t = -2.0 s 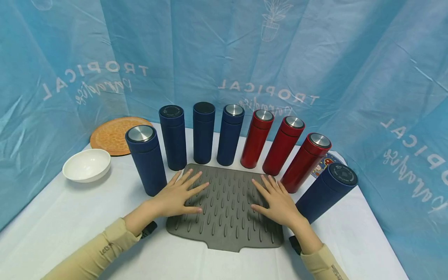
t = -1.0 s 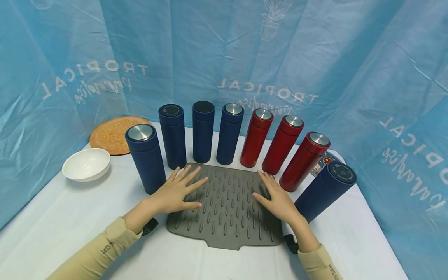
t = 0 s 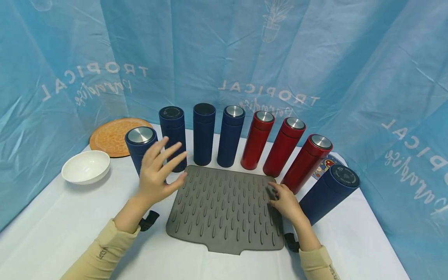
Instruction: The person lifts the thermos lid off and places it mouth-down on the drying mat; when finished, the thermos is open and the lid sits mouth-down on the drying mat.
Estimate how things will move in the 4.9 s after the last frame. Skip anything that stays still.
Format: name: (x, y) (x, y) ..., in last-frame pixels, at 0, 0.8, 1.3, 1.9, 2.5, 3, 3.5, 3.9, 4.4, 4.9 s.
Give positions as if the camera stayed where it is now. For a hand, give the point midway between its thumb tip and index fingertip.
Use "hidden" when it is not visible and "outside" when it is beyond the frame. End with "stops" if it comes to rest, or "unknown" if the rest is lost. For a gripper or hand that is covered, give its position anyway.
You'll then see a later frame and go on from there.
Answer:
blue thermos body: (145, 162) (145, 162) (149, 167) (154, 163) (176, 161) (184, 171) (192, 174) (196, 180) stops
blue lid with silver top: (141, 138) (141, 138) (141, 139) (150, 136) (199, 148) (224, 166) (236, 177) (241, 186) stops
left hand: (183, 161) (137, 140) (147, 156) (156, 156) (184, 157) (202, 168) (212, 176) (219, 184) stops
right hand: (264, 191) (262, 193) (262, 193) (262, 193) (262, 190) (259, 176) (248, 170) (238, 174) (235, 178) (233, 180)

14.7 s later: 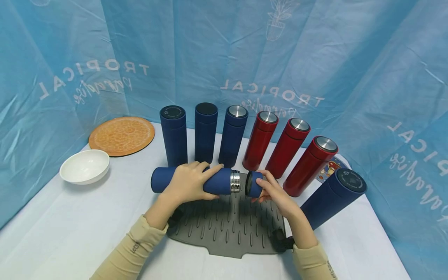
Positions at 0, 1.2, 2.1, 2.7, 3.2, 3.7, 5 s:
blue thermos body: (194, 180) (169, 173) (156, 169) stops
blue lid with silver top: (255, 184) (256, 184) (255, 184) (235, 175) (214, 169) (203, 169) (194, 178)
left hand: (215, 181) (171, 162) (151, 154) stops
right hand: (251, 176) (252, 175) (250, 176) (231, 170) (208, 165) (195, 166) (188, 175)

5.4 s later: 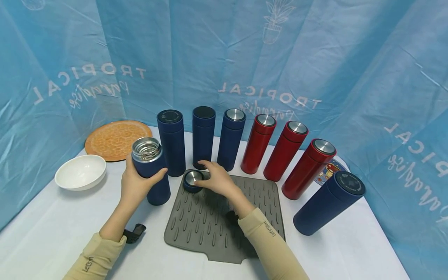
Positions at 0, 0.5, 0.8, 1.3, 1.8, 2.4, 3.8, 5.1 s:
left hand: (148, 159) (149, 160) (149, 160) (148, 159) (148, 159) (144, 154) (190, 138) (169, 135)
right hand: (192, 172) (220, 164) (234, 164) (252, 166) (257, 170) (260, 177) (258, 179) (259, 180)

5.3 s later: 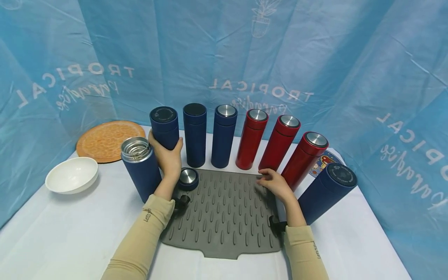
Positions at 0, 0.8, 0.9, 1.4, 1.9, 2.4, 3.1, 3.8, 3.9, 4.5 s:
blue thermos body: (167, 144) (189, 148) (193, 152) (204, 164) (206, 165) (208, 165) (207, 164) (207, 166) (207, 166) (206, 169)
blue lid with black top: (164, 118) (197, 128) (205, 132) (239, 159) (250, 170) (253, 172) (253, 170) (252, 173) stops
left hand: (163, 132) (190, 140) (195, 144) (215, 161) (225, 167) (226, 169) (225, 167) (224, 170) stops
right hand: (253, 176) (252, 175) (252, 175) (250, 166) (255, 159) (246, 163) (245, 165) (242, 170) stops

